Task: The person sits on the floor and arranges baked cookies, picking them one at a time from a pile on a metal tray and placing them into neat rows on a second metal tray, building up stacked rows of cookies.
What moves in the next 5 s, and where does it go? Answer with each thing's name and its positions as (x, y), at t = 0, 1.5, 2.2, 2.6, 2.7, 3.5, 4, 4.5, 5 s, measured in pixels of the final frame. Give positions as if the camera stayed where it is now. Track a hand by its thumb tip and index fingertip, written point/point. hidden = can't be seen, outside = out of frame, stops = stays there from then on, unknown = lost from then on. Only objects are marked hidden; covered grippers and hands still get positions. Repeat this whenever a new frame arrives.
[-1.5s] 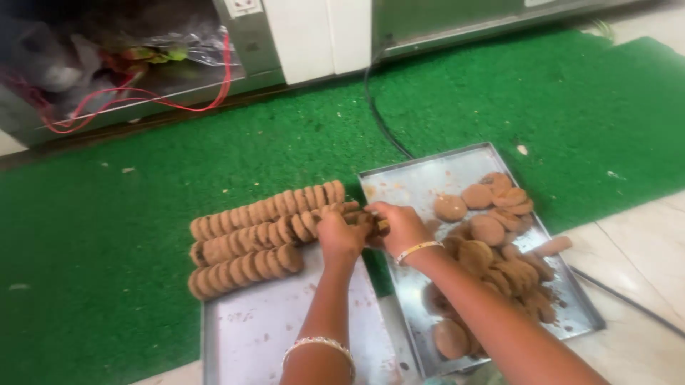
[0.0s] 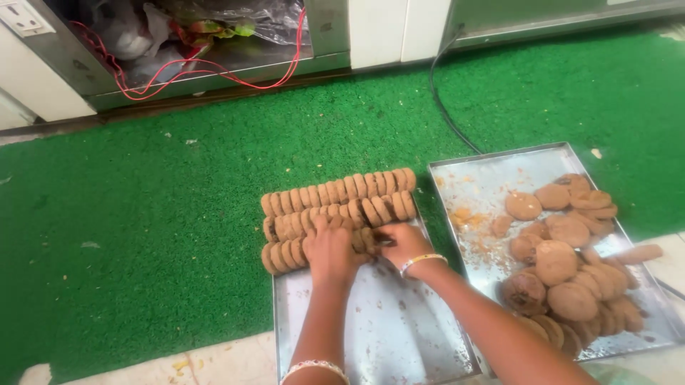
small stack of brown cookies: (365, 242) (345, 247) stops
round brown cookie: (522, 205) (522, 205) (513, 209) (508, 209) (506, 209) (496, 209) (407, 215) (375, 217) (371, 217)
round brown cookie: (552, 196) (552, 196) (539, 197) (542, 201) (542, 201) (527, 199) (451, 214) (417, 236) (397, 230)
left hand: (367, 259)/(354, 230) (462, 237)/(459, 232) (520, 209)/(526, 185) (533, 206)/(529, 199) (536, 205)/(529, 202) (516, 203)/(501, 200) (422, 212)/(404, 200) (385, 217)/(364, 206) (380, 215)/(358, 207)
right hand: (381, 249)/(374, 232) (490, 223)/(479, 215) (559, 204)/(564, 186) (561, 216)/(552, 187) (562, 216)/(550, 185) (530, 210)/(531, 184) (462, 197)/(450, 205) (413, 226)/(414, 219) (399, 228)/(405, 228)

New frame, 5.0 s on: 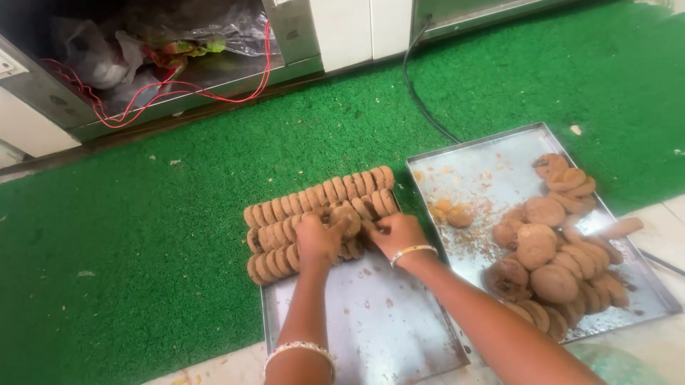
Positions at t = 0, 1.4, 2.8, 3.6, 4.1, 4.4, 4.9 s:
round brown cookie: (345, 221) (361, 218) hidden hidden hidden hidden (341, 246)
round brown cookie: (371, 231) (384, 234) (382, 237) (391, 236) (394, 234) (394, 239) (380, 240)
left hand: (348, 219)/(329, 213) (364, 232)/(367, 212) (360, 240)/(365, 236) (371, 232)/(374, 230) (371, 238)/(374, 234) (373, 235)/(374, 230) (372, 230)/(371, 219)
right hand: (370, 230)/(377, 229) (393, 236)/(394, 220) (372, 231)/(378, 224) (379, 241)/(384, 230) (387, 244)/(394, 225) (383, 244)/(386, 230) (404, 215)/(400, 213)

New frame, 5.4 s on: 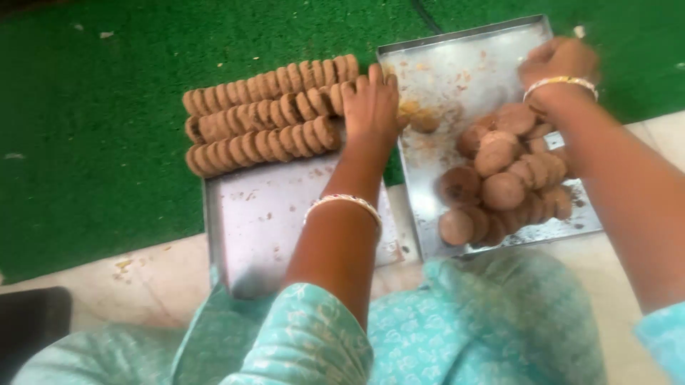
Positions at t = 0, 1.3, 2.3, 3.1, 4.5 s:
brown chocolate-flecked cookie: hidden (556, 76) (360, 120) (348, 122) (349, 134)
left hand: (406, 122)/(388, 77) (541, 102)/(541, 78) (339, 140)/(348, 117) (331, 131)/(337, 115) (532, 107)/(518, 99)
right hand: (527, 63)/(530, 62) (534, 84)/(561, 72) (345, 126)/(361, 114) (342, 120)/(352, 114) (587, 118)/(577, 89)

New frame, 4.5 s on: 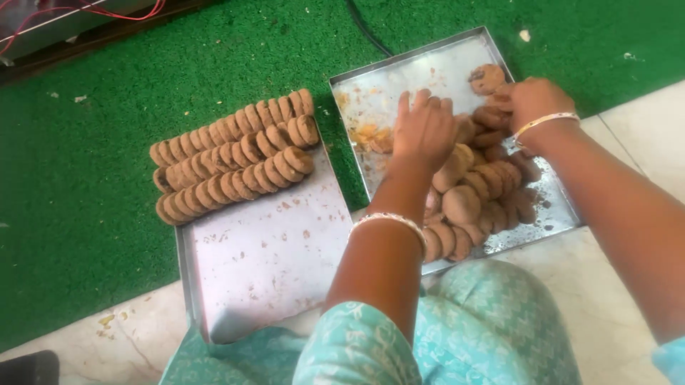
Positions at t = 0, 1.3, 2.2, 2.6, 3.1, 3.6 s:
brown cookie with dark chocolate patch: (500, 103) (500, 81) (324, 150) (311, 155) (301, 154) (301, 156)
left hand: (455, 118)/(445, 111) (466, 114)/(473, 67) (313, 169)/(319, 142) (301, 158)/(304, 147) (290, 166)/(294, 143) (291, 170)/(296, 147)
right hand: (515, 120)/(502, 94) (480, 79)/(495, 82) (325, 142)/(332, 142) (318, 156)/(322, 143) (318, 156)/(317, 137) (320, 165)/(318, 143)

